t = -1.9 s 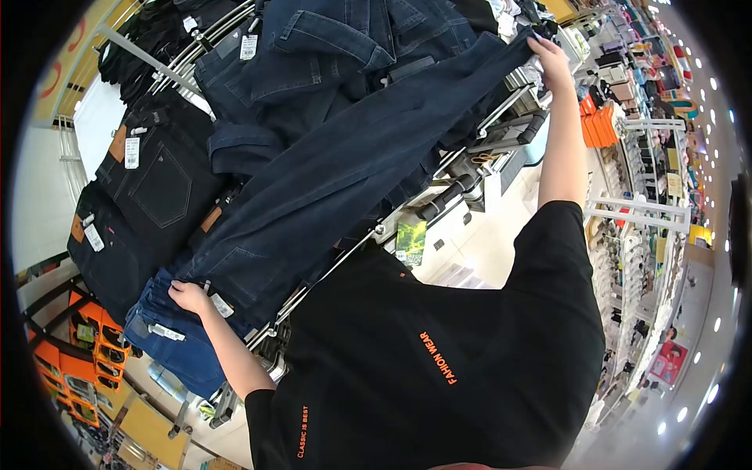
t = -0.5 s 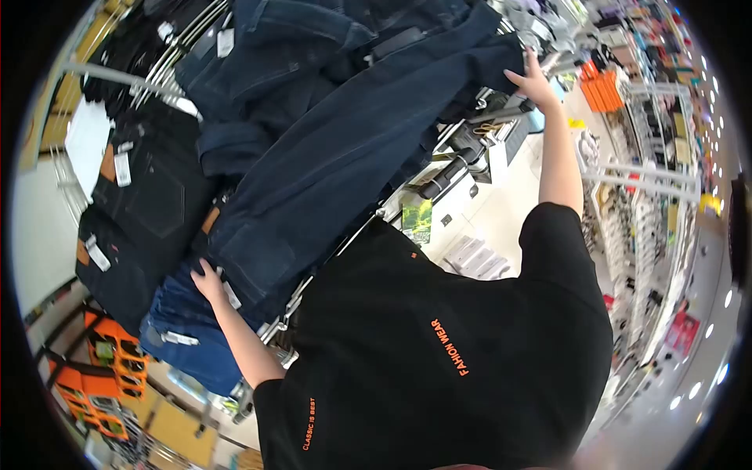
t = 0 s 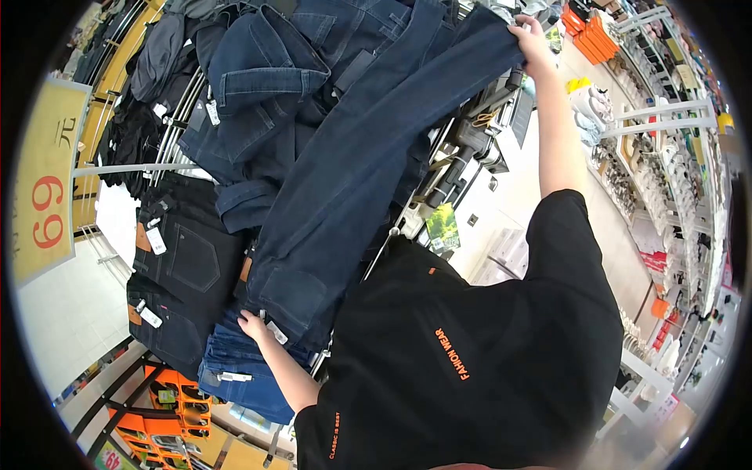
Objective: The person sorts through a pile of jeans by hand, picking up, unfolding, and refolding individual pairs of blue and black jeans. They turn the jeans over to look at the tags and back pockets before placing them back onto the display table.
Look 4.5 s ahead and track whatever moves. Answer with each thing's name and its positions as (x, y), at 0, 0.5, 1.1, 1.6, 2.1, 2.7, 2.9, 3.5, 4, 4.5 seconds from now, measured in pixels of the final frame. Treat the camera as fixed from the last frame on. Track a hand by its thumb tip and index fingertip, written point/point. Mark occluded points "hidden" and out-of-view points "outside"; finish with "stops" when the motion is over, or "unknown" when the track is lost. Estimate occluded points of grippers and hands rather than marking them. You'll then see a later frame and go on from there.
dark blue jeans with tan patch and white tag: (350, 164) (350, 161) (338, 182) (312, 238) (289, 275) (277, 284) (299, 246) (318, 212) (290, 263) (270, 360)
left hand: (241, 308)/(241, 312) (237, 312)/(240, 308) (224, 340)/(235, 332) (226, 359)/(230, 349) (222, 404)/(219, 396) (219, 422)/(214, 419) (216, 428)/(214, 422) (214, 428)/(215, 419) (211, 418)/(213, 410) (213, 430)/(215, 424)
right hand: (511, 24)/(507, 21) (442, 10)/(449, 2) outside/(450, 0) outside outside (407, 8)/(413, 9) (398, 18)/(402, 16) (447, 25)/(430, 41) (402, 38)/(412, 43) outside/(433, 8)

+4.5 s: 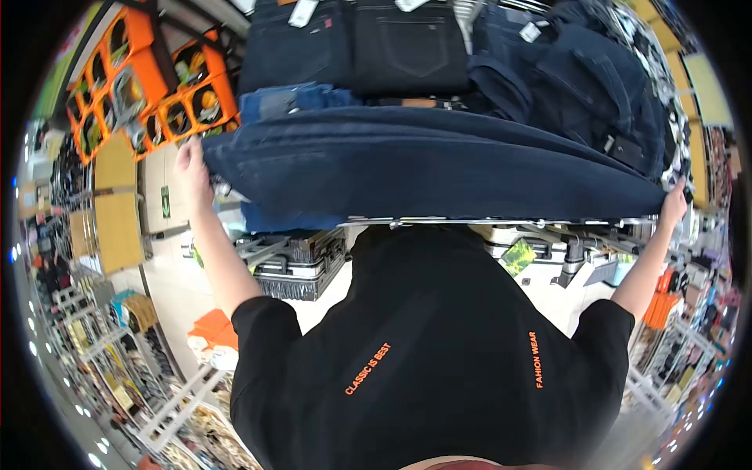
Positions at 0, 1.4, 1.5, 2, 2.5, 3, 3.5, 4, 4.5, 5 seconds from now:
dark blue jeans with tan patch and white tag: (429, 167) (455, 174) (457, 176) (443, 180) (434, 175) (424, 169) (464, 159) (512, 108) (459, 187) (486, 183)
left hand: (194, 139)/(202, 139) (261, 109)/(256, 109) (265, 107)/(256, 110) (278, 117)/(270, 135) unknown
right hand: (681, 177)/(673, 184) (644, 191)/(649, 202) (642, 185)/(647, 196) (626, 204)/(632, 204) unknown

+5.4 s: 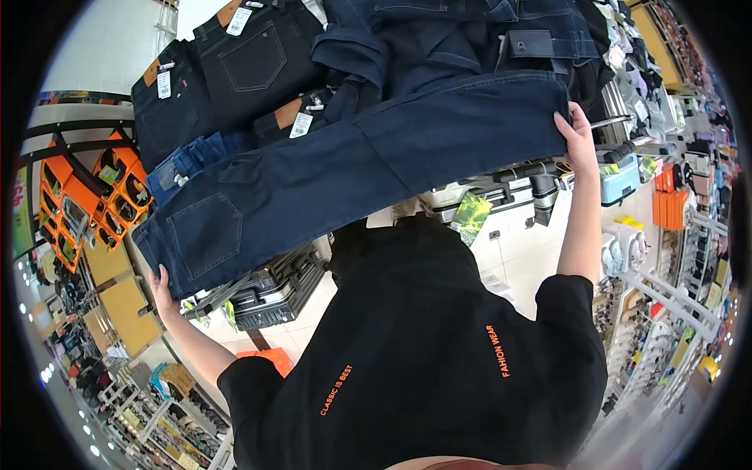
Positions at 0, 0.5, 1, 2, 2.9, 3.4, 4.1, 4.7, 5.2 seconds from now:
dark blue jeans with tan patch and white tag: (358, 167) (322, 181) (303, 182) (327, 165) (239, 214) (252, 200) (225, 217) (180, 264) (187, 264)
left hand: (163, 264)/(161, 257) (164, 249)/(160, 253) (148, 242)/(149, 237) (357, 222)/(339, 180) (386, 208)/(369, 192) (375, 201)/(359, 184) (266, 220)/(243, 205) (266, 262)/(247, 243) (249, 271)/(231, 250)
right hand: (554, 115)/(553, 106) (521, 95)/(515, 104) (526, 105)/(529, 95) (534, 81)/(532, 75) (210, 198)/(215, 193) (320, 120)/(346, 125) (321, 156)/(313, 146) (142, 275)/(151, 277) (152, 267)/(161, 270)

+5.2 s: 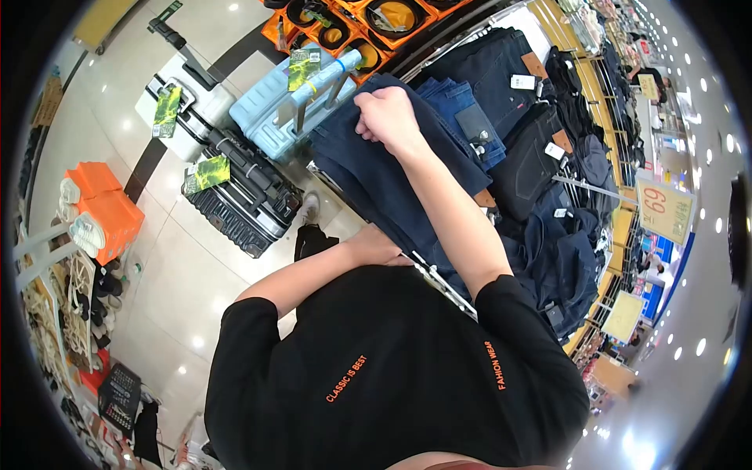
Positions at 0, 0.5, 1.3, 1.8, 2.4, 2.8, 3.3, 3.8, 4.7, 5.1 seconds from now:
dark blue jeans with tan patch and white tag: (382, 170) (400, 175) (454, 221) (446, 225) (451, 225) (461, 233) (467, 231) (393, 176) (407, 180) (559, 290)
left hand: (408, 261)/(418, 230) (410, 258)/(421, 235) (436, 258)/(447, 248) (461, 223)/(440, 208) (459, 207)/(451, 199) (451, 229)/(463, 214) (445, 242)/(453, 215) (411, 261)/(420, 221) (407, 252)/(415, 228) (425, 263)/(436, 246)
right hand: (360, 100)/(360, 121) (342, 111)/(361, 84) (518, 271)/(518, 277) (493, 255)/(485, 249) (484, 250)/(472, 245) (495, 266)/(491, 256) (541, 290)/(537, 264) (394, 106)/(394, 124) (424, 144)/(417, 121) (572, 307)/(584, 309)

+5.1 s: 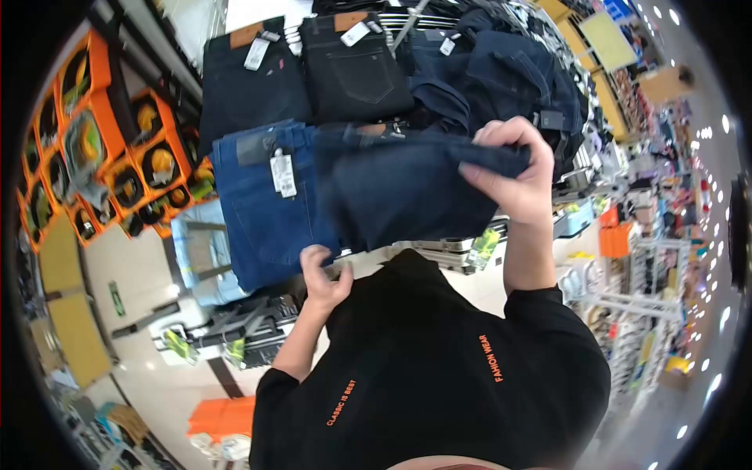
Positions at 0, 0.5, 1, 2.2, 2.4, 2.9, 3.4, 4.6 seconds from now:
dark blue jeans with tan patch and white tag: (411, 188) (467, 144) (522, 167) (427, 157) (406, 157) (400, 158) (444, 162) (507, 177)
left hand: (347, 268)/(333, 254) (462, 202)/(460, 178) (485, 164)/(476, 143) (370, 138)/(391, 134) (348, 135)/(370, 128) (355, 148)/(372, 130) (418, 129)/(426, 121) (489, 161)/(476, 155)
right hand: (461, 173)/(478, 154) (477, 177)/(491, 162) (547, 173)/(565, 158) (452, 132)/(452, 130) (422, 122)/(421, 122) (409, 123)/(405, 116) (468, 138)/(451, 130) (518, 135)/(505, 134)

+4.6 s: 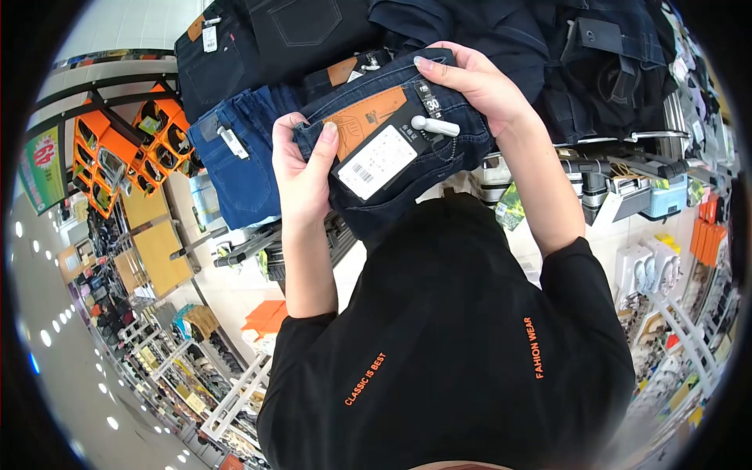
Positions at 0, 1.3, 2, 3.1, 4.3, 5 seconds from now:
dark blue jeans with tan patch and white tag: (394, 143) (333, 111) (351, 107) (359, 119) (359, 108) (358, 109)
crumpled dark navy jeans: (482, 35) (482, 35) (482, 35) (482, 35) (482, 35) (489, 52)
left hand: (335, 129)/(313, 125) (305, 113)/(295, 110) (313, 88)/(306, 87) (338, 165)/(322, 158) (422, 161)/(423, 147) (453, 64)/(423, 50)
right hand: (422, 63)/(417, 63) (356, 87)/(369, 80) (365, 75)/(372, 66) (382, 45)/(391, 44) (424, 114)/(420, 101) (546, 47)/(544, 28)

